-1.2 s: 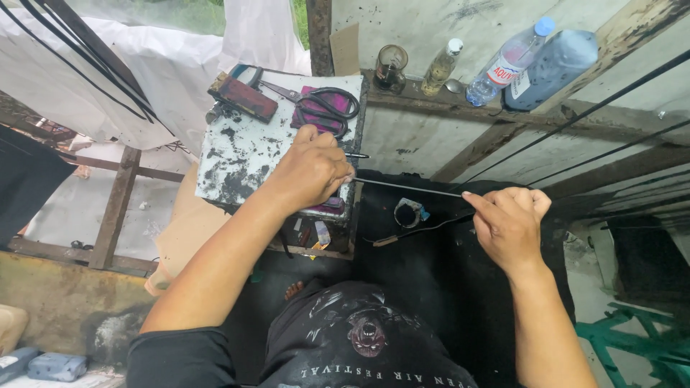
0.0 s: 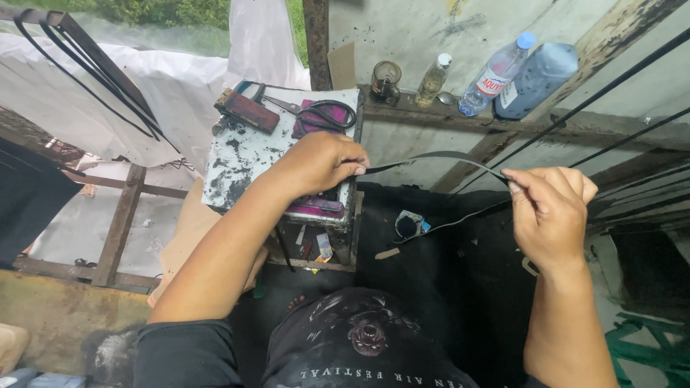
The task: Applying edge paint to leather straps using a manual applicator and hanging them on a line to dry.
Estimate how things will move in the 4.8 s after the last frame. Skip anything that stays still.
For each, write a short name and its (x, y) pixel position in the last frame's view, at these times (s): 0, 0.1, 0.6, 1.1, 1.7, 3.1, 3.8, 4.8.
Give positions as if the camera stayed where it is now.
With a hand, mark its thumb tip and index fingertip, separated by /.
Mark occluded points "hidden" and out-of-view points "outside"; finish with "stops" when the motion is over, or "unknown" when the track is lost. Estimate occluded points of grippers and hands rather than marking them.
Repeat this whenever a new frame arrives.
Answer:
black leather strap: (440, 154) (432, 148) (395, 155) (421, 151) (524, 211) outside hidden hidden
left hand: (362, 170)/(366, 169) (355, 166)/(362, 164) (330, 162)/(335, 158) (354, 166)/(359, 164) (486, 185)/(478, 173) unknown
right hand: (516, 181)/(504, 176) (510, 176)/(499, 173) (471, 171)/(453, 167) (488, 181)/(475, 173) (514, 256)/(510, 250) outside outside unknown

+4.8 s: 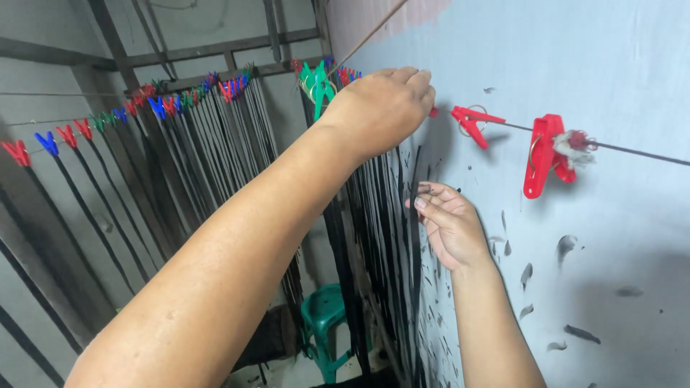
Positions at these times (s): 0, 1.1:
black leather strap: (415, 183) (423, 168)
right hand: (419, 202)/(420, 185) (428, 176)/(423, 164)

